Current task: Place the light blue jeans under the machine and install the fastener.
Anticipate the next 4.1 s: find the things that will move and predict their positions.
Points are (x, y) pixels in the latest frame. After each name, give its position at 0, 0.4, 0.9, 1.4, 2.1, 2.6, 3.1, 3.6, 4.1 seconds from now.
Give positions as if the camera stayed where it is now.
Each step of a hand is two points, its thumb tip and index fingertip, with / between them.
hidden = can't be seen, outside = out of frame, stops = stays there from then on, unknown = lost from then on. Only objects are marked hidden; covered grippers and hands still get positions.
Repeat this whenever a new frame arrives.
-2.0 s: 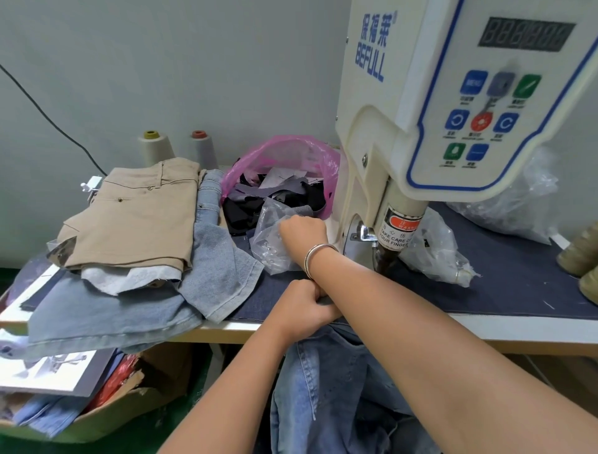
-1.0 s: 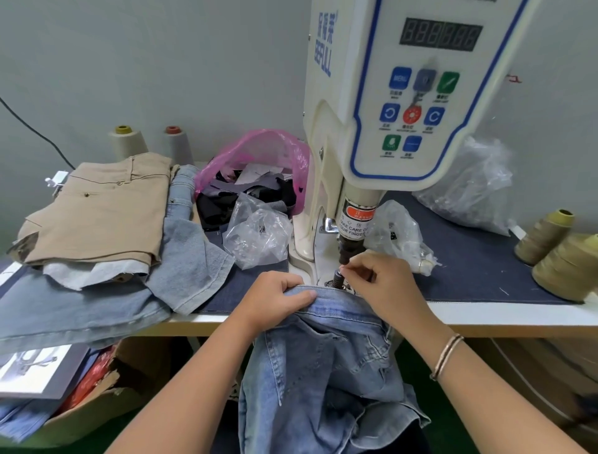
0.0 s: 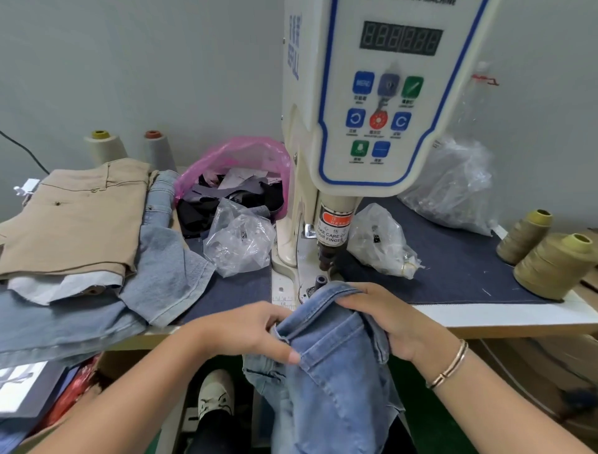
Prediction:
light blue jeans: (332, 370) (319, 350) (322, 348) (328, 345) (328, 348) (329, 349) (317, 371) (302, 375) (288, 379)
left hand: (300, 360)/(308, 344) (288, 284)/(298, 275) (299, 286)/(302, 257) (297, 275)/(296, 252) (300, 281)/(296, 261) (302, 283)/(297, 263) (298, 280)/(304, 293) (267, 290)/(256, 303) (266, 292)/(251, 302)
right hand: (327, 299)/(313, 299) (338, 264)/(327, 268) (341, 260)/(331, 267) (359, 275)/(347, 248) (359, 274)/(345, 254) (359, 274)/(344, 255) (342, 310)/(335, 303) (390, 222)/(384, 230) (371, 240)/(373, 238)

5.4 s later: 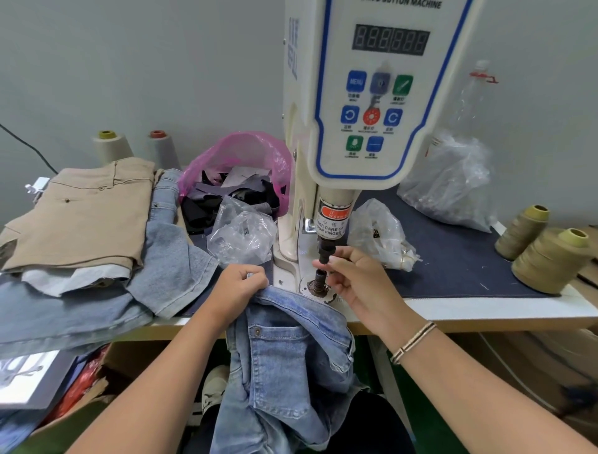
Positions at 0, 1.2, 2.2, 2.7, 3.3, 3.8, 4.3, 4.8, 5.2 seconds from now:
light blue jeans: (285, 370) (278, 377) (271, 367) (268, 370) (278, 369) (278, 370) (276, 371) (268, 373) (292, 373)
left hand: (266, 283)/(253, 291) (268, 283)/(254, 293) (266, 280)/(248, 287) (268, 275)/(258, 295) (264, 281)/(249, 290) (263, 281)/(246, 290) (264, 282)/(246, 289) (270, 275)/(253, 289) (264, 273)/(269, 277)
right hand: (327, 260)/(325, 253) (302, 292)/(300, 281) (252, 224)/(247, 221) (250, 257)/(250, 257) (322, 264)/(320, 260) (320, 271)/(318, 265) (324, 273)/(322, 271) (290, 353)/(282, 329) (297, 324)/(308, 323)

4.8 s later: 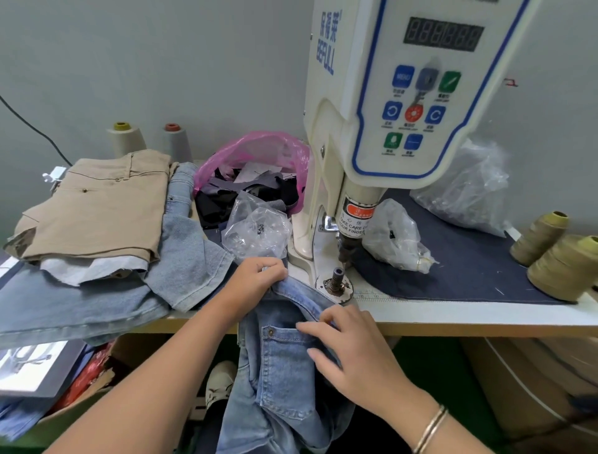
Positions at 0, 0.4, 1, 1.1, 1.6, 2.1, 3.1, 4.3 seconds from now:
light blue jeans: (285, 370) (314, 371) (320, 362) (326, 356) (334, 354) (333, 354) (331, 358) (292, 357)
left hand: (288, 272)/(271, 285) (286, 270)/(291, 273) (308, 268)/(300, 285) (303, 264)/(298, 282) (316, 274)/(309, 289) (314, 276)/(308, 292) (310, 275)/(302, 288) (273, 273)/(280, 272)
right hand: (308, 351)/(299, 327) (321, 322)/(332, 322) (342, 310)/(353, 326) (365, 285)/(363, 298) (356, 267)/(354, 280) (350, 273)/(350, 283) (351, 270)/(358, 286) (409, 222)/(398, 228)

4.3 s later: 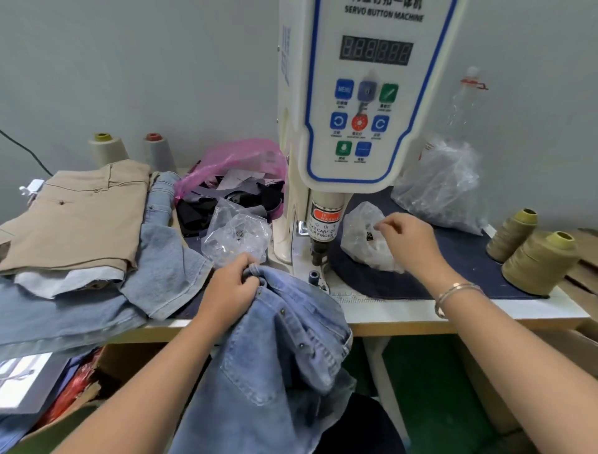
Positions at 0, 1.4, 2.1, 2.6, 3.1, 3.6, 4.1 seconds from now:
light blue jeans: (271, 360) (265, 360) (267, 364) (266, 365) (260, 367) stops
left hand: (252, 278)/(257, 277) (256, 284)/(255, 286) (254, 283)/(252, 287) (255, 283)/(254, 287) (256, 285)/(256, 286) (259, 283)/(255, 287) (258, 284)/(251, 290)
right hand: (383, 224)/(373, 230) (368, 232)/(366, 238) (312, 271)/(313, 271) (318, 268)/(312, 271) (314, 273)/(306, 270) (251, 234)/(246, 234) (249, 230)/(243, 230)

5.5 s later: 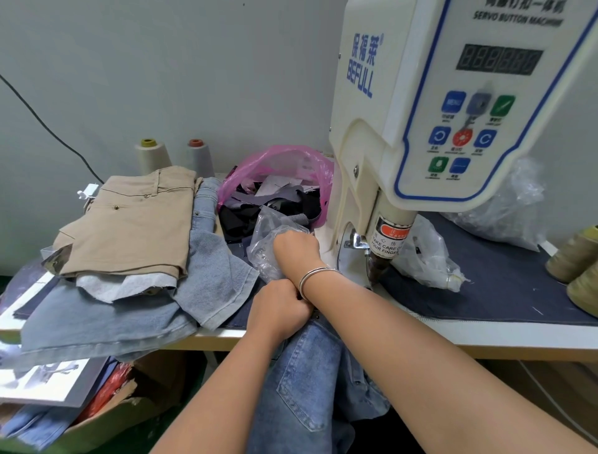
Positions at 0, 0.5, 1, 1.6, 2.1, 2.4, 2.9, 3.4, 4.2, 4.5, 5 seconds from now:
light blue jeans: (308, 388) (306, 386) (311, 384) (314, 384) (313, 382) (313, 382) (329, 391) (377, 380) (375, 395) (382, 403) (368, 398)
small metal rivet tack: hidden hidden (372, 309) (367, 283) (367, 284) (365, 285) hidden hidden hidden (378, 296) hidden
left hand: (305, 301)/(294, 309) (308, 298)/(295, 309) (303, 298)/(296, 303) (304, 300)/(297, 304) (304, 298)/(299, 302) (305, 298)/(298, 303) (348, 302)/(355, 274) (333, 274)/(338, 295) (384, 336)/(369, 308) (378, 311)/(370, 301) (358, 292)/(365, 300)
right hand: (291, 241)/(281, 239) (284, 239)/(285, 243) (368, 314)/(371, 304) (360, 283)/(360, 283) (366, 286)/(362, 284) (366, 288)/(360, 282) (355, 305)/(344, 306) (469, 290)/(436, 280) (392, 273)/(369, 284) (402, 305)/(380, 312) (398, 328)/(397, 332)

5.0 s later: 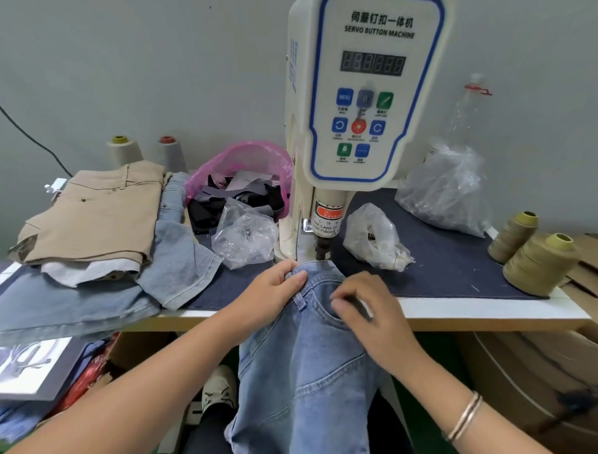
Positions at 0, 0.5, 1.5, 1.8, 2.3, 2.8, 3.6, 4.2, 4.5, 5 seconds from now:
light blue jeans: (308, 360) (307, 369) (304, 350) (303, 342) (307, 341) (305, 343) (297, 347) (291, 345) (291, 347) (291, 352)
left hand: (305, 271)/(313, 278) (305, 298)/(316, 284) (297, 276)/(291, 286) (309, 273)/(299, 274) (303, 265)/(303, 276) (295, 266)/(301, 276) (289, 266)/(292, 279) (288, 264)/(280, 272) (288, 263)/(282, 272) (285, 264)/(278, 276)
right hand: (333, 297)/(334, 302) (331, 307)/(334, 322) (331, 263)/(319, 264) (328, 253)/(317, 260) (336, 254)/(319, 257) (334, 255)/(319, 260) (342, 270)/(336, 275) (366, 232)/(367, 233) (345, 244)/(360, 236) (365, 234)/(367, 236)

